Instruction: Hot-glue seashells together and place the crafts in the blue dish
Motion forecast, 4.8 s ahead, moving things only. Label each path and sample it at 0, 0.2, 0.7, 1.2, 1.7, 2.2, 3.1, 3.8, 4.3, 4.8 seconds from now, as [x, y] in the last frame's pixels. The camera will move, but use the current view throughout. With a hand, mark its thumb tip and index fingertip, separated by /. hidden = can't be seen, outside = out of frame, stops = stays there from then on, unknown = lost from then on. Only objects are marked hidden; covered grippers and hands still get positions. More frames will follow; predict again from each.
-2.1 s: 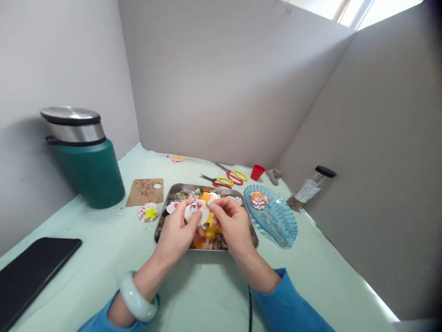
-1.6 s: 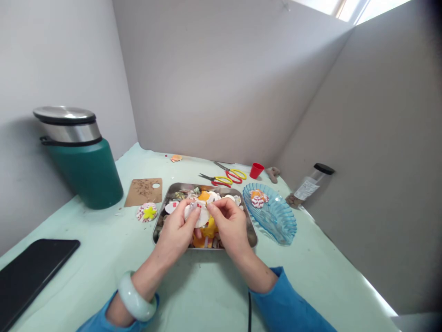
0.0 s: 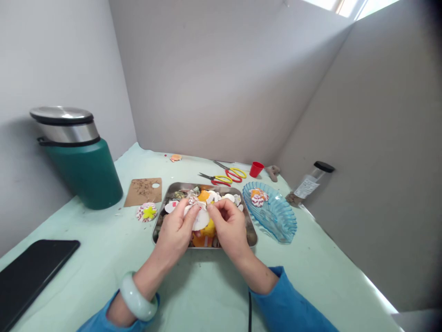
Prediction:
left hand: [201, 207]/[196, 215] [201, 207]/[197, 214] [203, 206]/[202, 204] [203, 206]/[199, 206] [201, 208]/[198, 208] [200, 209]/[198, 209] [202, 206]/[198, 205] [203, 206]/[197, 212] [203, 206]/[195, 213] [203, 206]/[199, 210]
right hand: [209, 206]/[213, 214] [209, 205]/[213, 214] [211, 208]/[213, 215] [210, 209]/[212, 218] [210, 211]/[211, 218] [210, 210]/[208, 215] [210, 210]/[211, 217] [210, 211]/[211, 220] stops

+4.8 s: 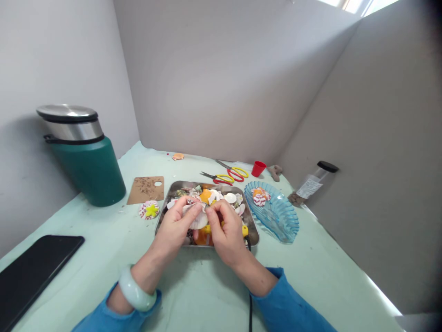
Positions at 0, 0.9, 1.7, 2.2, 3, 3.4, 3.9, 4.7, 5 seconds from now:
white seashell craft: [196, 216] [198, 215] [184, 205] stops
yellow hot glue gun: [209, 228] [209, 228] [216, 217] [232, 201] [222, 210] stops
left hand: [204, 204]/[200, 208] [203, 202]/[201, 207] [188, 194]/[186, 200] [183, 192]/[181, 194] [182, 193]/[179, 190] [182, 194]/[179, 191] [184, 197]/[182, 193] stops
right hand: [211, 211]/[212, 221] [212, 206]/[213, 218] [221, 226]/[221, 216] [227, 208]/[221, 211] [217, 220]/[214, 228] [216, 220]/[213, 228] [216, 219]/[216, 231] [215, 219]/[213, 225] [216, 219]/[215, 224]

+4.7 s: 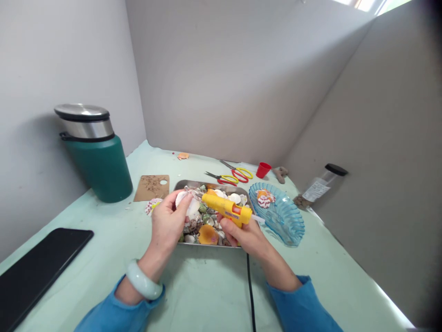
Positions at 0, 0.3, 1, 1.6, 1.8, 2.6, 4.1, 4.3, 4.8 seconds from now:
left hand: [193, 195]/[190, 194] [192, 194]/[190, 194] [197, 196]/[196, 202] [200, 199]/[198, 204] [200, 198]/[198, 204] [199, 197]/[197, 201] [193, 193]/[192, 196] stops

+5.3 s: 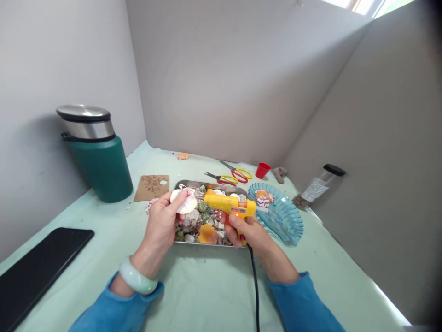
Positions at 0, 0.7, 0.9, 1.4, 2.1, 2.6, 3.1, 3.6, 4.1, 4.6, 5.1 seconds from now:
white seashell craft: [184, 201] [192, 206] stops
left hand: [190, 192]/[190, 195] [198, 196]/[198, 204] [199, 198]/[199, 205] [197, 196]/[197, 202] [198, 196]/[197, 201] [197, 196]/[197, 202] [196, 194]/[196, 203] [197, 195]/[195, 206] stops
right hand: [228, 214]/[223, 223] [227, 213]/[225, 223] [225, 214]/[226, 226] [221, 217]/[223, 228] [223, 217]/[222, 226] [225, 215]/[228, 231] [227, 214]/[225, 223] [229, 213]/[224, 221] [229, 213]/[223, 220] [228, 213]/[223, 221] [227, 213]/[224, 224]

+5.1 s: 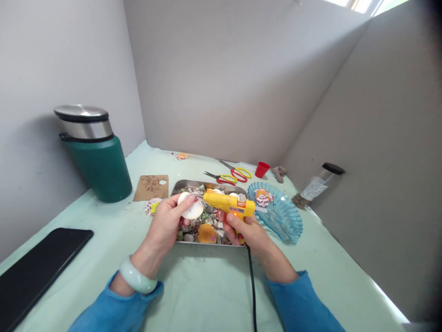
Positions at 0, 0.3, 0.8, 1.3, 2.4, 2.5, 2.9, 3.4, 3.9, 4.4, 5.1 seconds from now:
white seashell craft: [191, 206] [187, 202] [187, 202] [189, 205] [195, 209] [198, 211] [203, 214] [202, 213] [208, 218] [210, 222] [210, 223]
yellow hot glue gun: [231, 205] [231, 205] [232, 204] [233, 203] [236, 201] [233, 201] [234, 198] [234, 198] [240, 198] stops
left hand: [198, 196]/[196, 207] [194, 193]/[193, 201] [195, 194]/[194, 200] [197, 195]/[194, 205] [202, 199]/[202, 206] [205, 201]/[203, 209] [211, 205]/[208, 209] [209, 203]/[207, 205] [215, 208]/[211, 207] [218, 213]/[214, 208] [218, 214]/[214, 214]
right hand: [226, 213]/[223, 223] [228, 213]/[223, 223] [229, 213]/[223, 223] [231, 211]/[224, 220] [220, 213]/[223, 211] [215, 215]/[220, 211] [217, 209]/[221, 209] [217, 211]/[222, 209] [221, 208]/[226, 204] [221, 211]/[222, 210] [222, 211]/[223, 209]

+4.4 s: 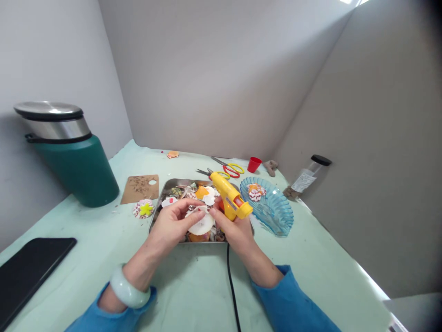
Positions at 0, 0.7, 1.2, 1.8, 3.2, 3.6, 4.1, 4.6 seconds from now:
white seashell craft: [200, 220] [200, 221] [199, 220] [197, 215] [197, 217] [191, 214] [178, 208] [179, 207]
yellow hot glue gun: [231, 197] [232, 197] [232, 197] [230, 202] [228, 197] [229, 198] [220, 207] [215, 209]
left hand: [207, 211]/[204, 206] [208, 212]/[205, 212] [208, 210]/[206, 207] [205, 208]/[204, 209] [201, 205]/[201, 211] [203, 206]/[196, 206] [193, 199]/[185, 200] [190, 199]/[181, 196]
right hand: [212, 209]/[212, 207] [212, 209]/[213, 206] [212, 209]/[214, 205] [212, 210]/[216, 207] [210, 209]/[212, 205] [214, 208]/[215, 205] [208, 220]/[208, 222] [205, 221]/[206, 225]

